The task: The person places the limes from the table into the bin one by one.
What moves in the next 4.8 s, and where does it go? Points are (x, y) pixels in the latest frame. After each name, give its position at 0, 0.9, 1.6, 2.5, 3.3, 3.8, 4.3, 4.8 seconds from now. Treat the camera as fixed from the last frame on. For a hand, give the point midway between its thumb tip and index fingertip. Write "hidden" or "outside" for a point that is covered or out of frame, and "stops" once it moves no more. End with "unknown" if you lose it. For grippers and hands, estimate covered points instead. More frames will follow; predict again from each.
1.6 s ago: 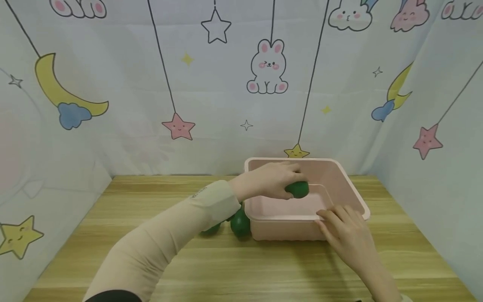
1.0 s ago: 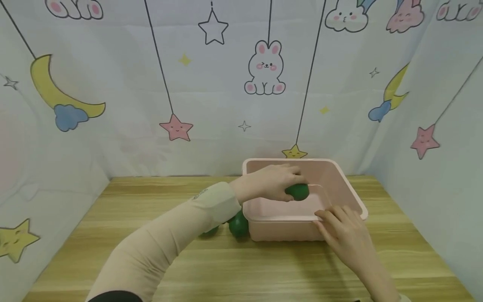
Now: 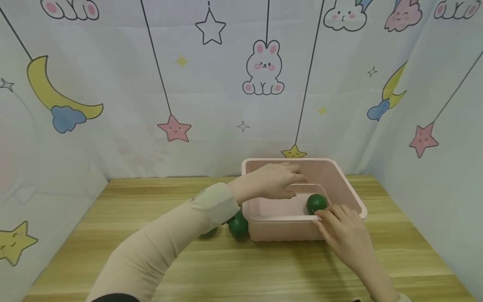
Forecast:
left hand: (297, 188) (289, 191) (270, 193) (236, 204) (218, 210) (213, 210) (210, 211) (210, 217)

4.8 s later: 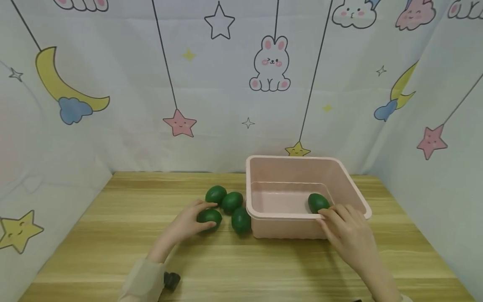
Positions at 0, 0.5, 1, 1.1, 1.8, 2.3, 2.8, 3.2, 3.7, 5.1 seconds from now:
green lime: (209, 220) (209, 220) (210, 221) (210, 221) (210, 221) (210, 221) (209, 220) (208, 217) (208, 216) (213, 204)
left hand: (213, 213) (213, 215) (214, 217) (214, 217) (211, 219) (211, 219) (211, 217) (211, 214) (211, 213) (216, 202)

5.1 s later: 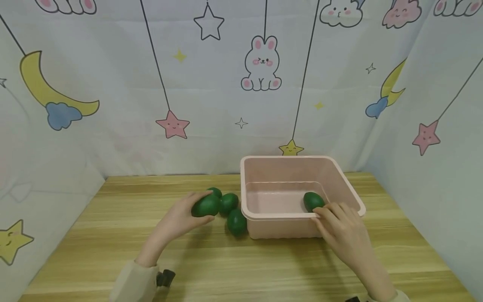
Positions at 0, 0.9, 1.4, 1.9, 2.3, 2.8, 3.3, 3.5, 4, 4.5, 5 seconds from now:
green lime: (206, 206) (212, 198) (219, 192) (224, 186) (229, 181) (238, 178) (248, 175) (252, 175) (262, 175) (269, 175) (277, 177)
left hand: (210, 204) (216, 194) (223, 188) (229, 183) (233, 179) (242, 175) (252, 172) (255, 172) (264, 172) (270, 174) (277, 176)

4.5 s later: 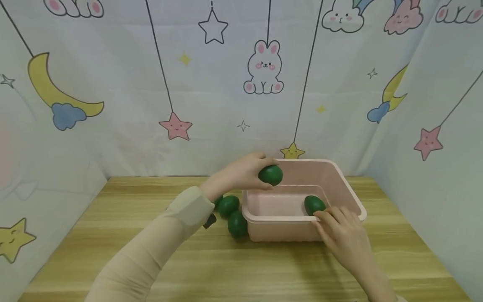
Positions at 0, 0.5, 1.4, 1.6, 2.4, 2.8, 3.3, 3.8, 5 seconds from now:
green lime: (270, 175) (278, 178) (287, 186) (286, 189) (261, 204) stops
left hand: (272, 177) (278, 179) (286, 188) (285, 189) (281, 187) (282, 188) (278, 187) (274, 189) (256, 192)

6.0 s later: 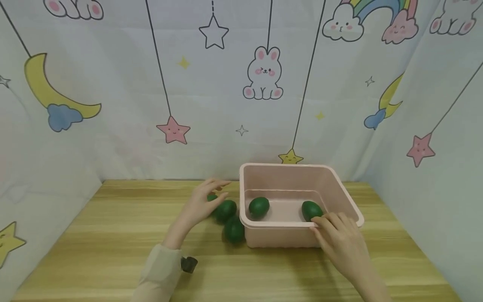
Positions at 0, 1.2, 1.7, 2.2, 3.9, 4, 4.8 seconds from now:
left hand: (226, 188) (215, 193) (210, 195) (210, 197) (208, 196) (208, 196) (212, 191)

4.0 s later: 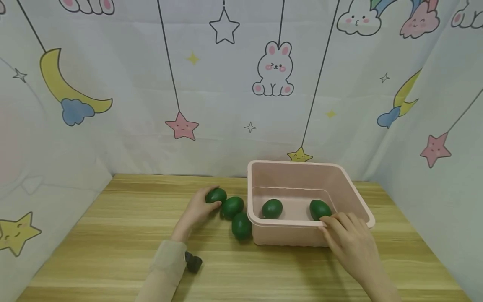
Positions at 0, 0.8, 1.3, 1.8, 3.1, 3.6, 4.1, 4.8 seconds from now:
green lime: (217, 196) (220, 191) (220, 186) (222, 181) (240, 172) (249, 172) (257, 174) (271, 179)
left hand: (216, 193) (220, 187) (221, 182) (223, 178) (241, 169) (250, 169) (259, 171) (273, 177)

